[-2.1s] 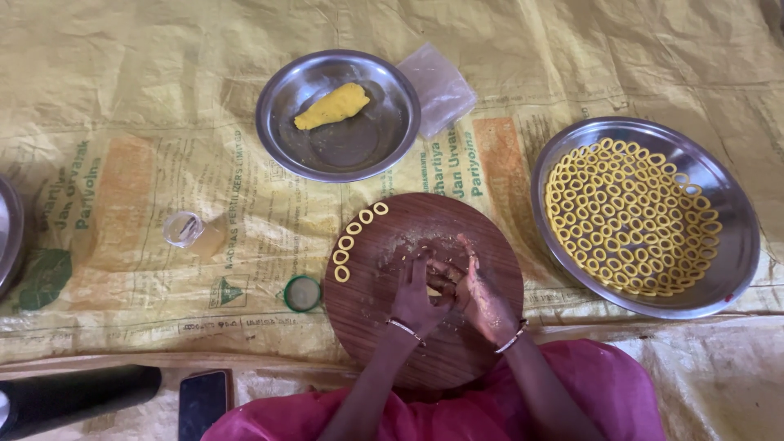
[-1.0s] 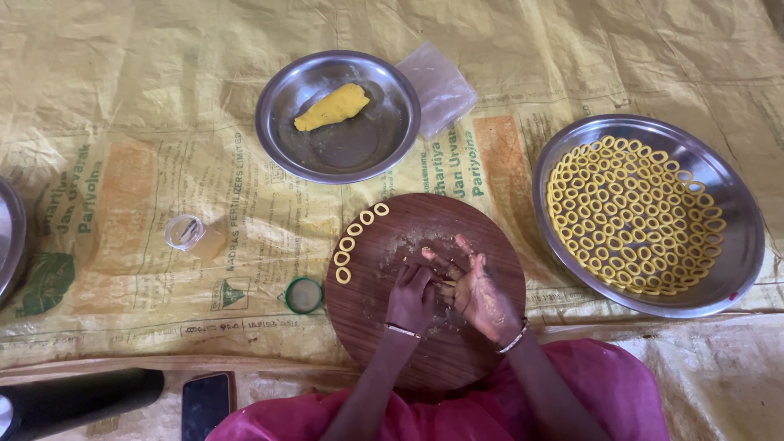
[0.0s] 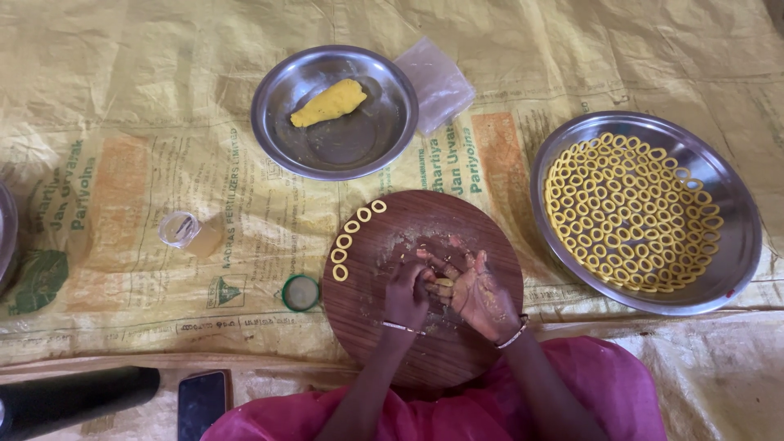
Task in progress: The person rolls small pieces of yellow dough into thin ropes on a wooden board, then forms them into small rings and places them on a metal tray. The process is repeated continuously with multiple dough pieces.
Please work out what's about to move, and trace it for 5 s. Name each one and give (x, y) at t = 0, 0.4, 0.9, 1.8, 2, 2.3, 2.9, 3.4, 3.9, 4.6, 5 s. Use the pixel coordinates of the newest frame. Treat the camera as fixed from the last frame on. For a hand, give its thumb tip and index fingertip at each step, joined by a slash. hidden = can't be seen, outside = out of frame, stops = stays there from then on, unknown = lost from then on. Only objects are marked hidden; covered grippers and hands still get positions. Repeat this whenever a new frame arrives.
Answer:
small roll of yellow dough: (439, 288) (439, 288) (439, 288) (439, 288) (439, 288) (439, 288) (439, 288) (439, 288) (427, 318) (421, 308) (421, 261)
left hand: (423, 274)/(429, 270) (418, 263)/(426, 258) (430, 288)/(425, 279) (417, 288)/(427, 277) (420, 274)/(420, 266) (416, 263)/(417, 266) (428, 273)/(429, 262) (423, 270)/(423, 262) (396, 250)/(397, 250) (386, 249)/(385, 245) (389, 249)/(391, 243)
right hand: (484, 250)/(447, 239) (500, 243)/(460, 229) (491, 248)/(450, 233) (501, 239)/(453, 233) (493, 246)/(448, 241) (454, 269)/(452, 251) (461, 265)/(455, 253) (459, 270)/(456, 259) (411, 354)/(423, 310) (403, 336)/(402, 298) (396, 240)/(396, 206)

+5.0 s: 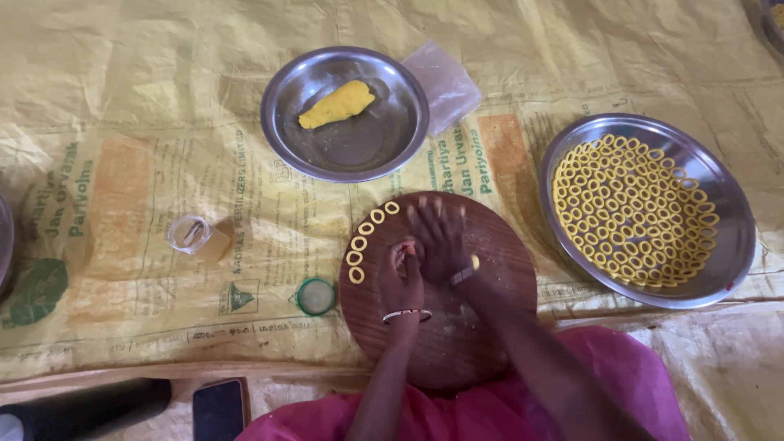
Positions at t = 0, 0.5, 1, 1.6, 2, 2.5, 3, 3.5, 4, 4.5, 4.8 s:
small roll of yellow dough: (448, 262) (449, 317) (448, 292) (453, 319) (461, 276) (461, 232) (455, 294) (454, 242) (461, 304) (453, 289) (452, 302)
left hand: (412, 251)/(412, 245) (407, 249)/(408, 243) (412, 248)/(414, 240) (413, 247)/(415, 242) (413, 248)/(415, 243) (418, 250)/(419, 245) (415, 253)/(418, 247) (418, 256)/(417, 250) (416, 255)/(415, 247) (411, 254)/(408, 247) (442, 263)/(423, 252)
right hand: (413, 242)/(414, 209) (426, 361)/(416, 332) (441, 302)/(441, 259) (420, 339)/(416, 313) (480, 286)/(481, 266) (458, 198)/(473, 173) (439, 336)/(438, 298) (434, 232)/(442, 203) (428, 341)/(424, 309) (411, 301)/(411, 261) (425, 333)/(420, 304)

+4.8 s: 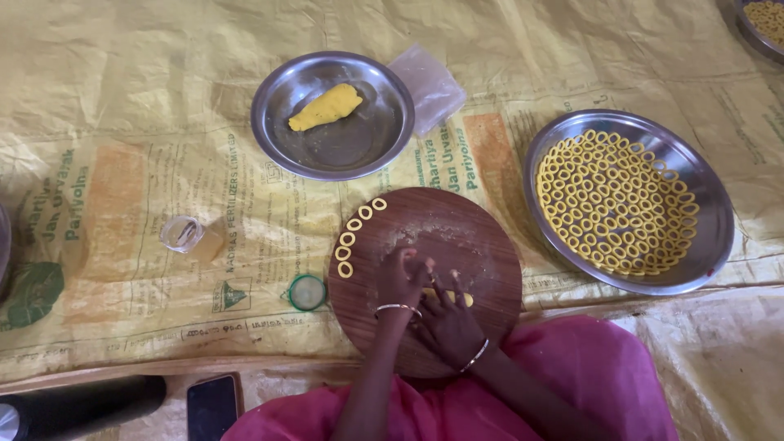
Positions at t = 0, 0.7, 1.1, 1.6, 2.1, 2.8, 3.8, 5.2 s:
left hand: (432, 259)/(413, 249) (420, 257)/(419, 265) (438, 281)/(437, 269) (434, 272)/(436, 268) (427, 265)/(424, 252) (427, 269)/(423, 264) (439, 272)/(428, 254) (424, 262)/(433, 263)
right hand: (415, 328)/(410, 300) (441, 289)/(434, 273) (461, 284)/(475, 247) (470, 279)/(465, 248) (490, 255)/(466, 234) (490, 255)/(465, 234) (491, 250)/(464, 232) (498, 247)/(463, 231)

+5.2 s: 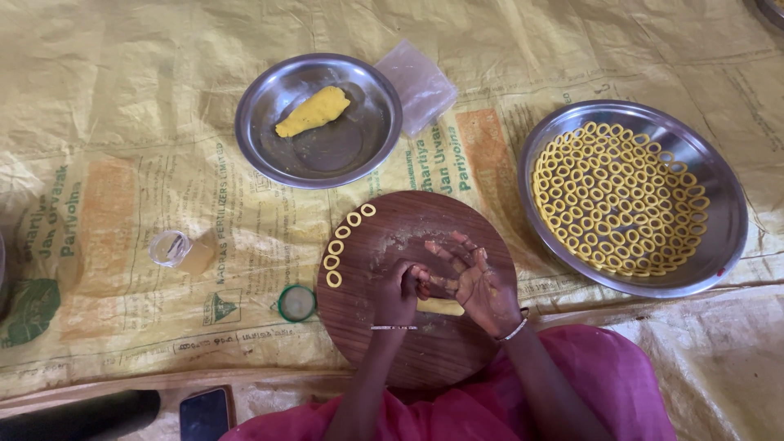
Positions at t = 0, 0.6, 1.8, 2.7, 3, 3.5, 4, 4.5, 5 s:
left hand: (416, 266)/(425, 267) (420, 272)/(421, 263) (421, 276)/(423, 272) (424, 273)/(427, 272) (432, 282)/(430, 278) (420, 264)/(421, 263) (459, 293)/(454, 290) (463, 300)/(458, 294) (464, 306)/(452, 299)
right hand: (485, 251)/(451, 235) (477, 252)/(456, 231) (480, 248)/(443, 240) (484, 248)/(444, 239) (486, 245)/(447, 237) (485, 243)/(442, 236) (463, 255)/(429, 239) stops

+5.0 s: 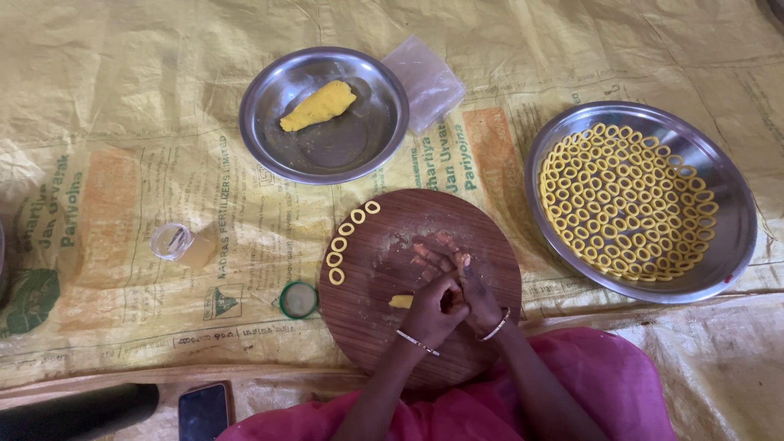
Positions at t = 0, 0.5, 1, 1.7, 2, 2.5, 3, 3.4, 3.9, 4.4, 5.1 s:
left hand: (468, 306)/(457, 299) (464, 287)/(464, 282) (470, 304)/(460, 295) (471, 299)/(462, 291) (437, 271)/(432, 268) (421, 267)/(418, 259) (427, 268)/(422, 259) (425, 278)/(415, 269) (429, 265)/(420, 261) (424, 262)/(424, 263) (422, 262)/(415, 257)
right hand: (470, 253)/(440, 233) (488, 245)/(437, 233) (471, 253)/(438, 235) (479, 251)/(431, 240) (510, 239)/(452, 226) (514, 240)/(456, 223) (510, 240)/(461, 221) (505, 245)/(455, 226) (482, 252)/(444, 239) (467, 260)/(441, 238) (455, 268)/(464, 228)

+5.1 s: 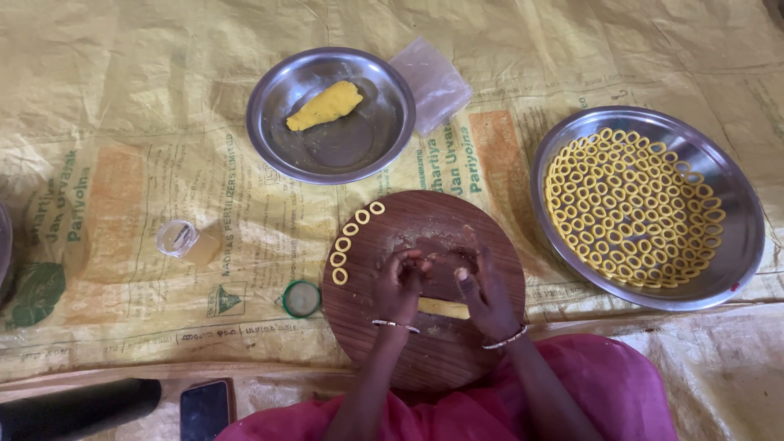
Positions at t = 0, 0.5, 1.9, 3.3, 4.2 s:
left hand: (426, 262)/(419, 257) (422, 263)/(425, 266) (420, 274)/(422, 255) (427, 268)/(429, 258) (431, 296)/(425, 285)
right hand: (459, 269)/(469, 230) (462, 267)/(462, 238) (466, 259)/(461, 254) stops

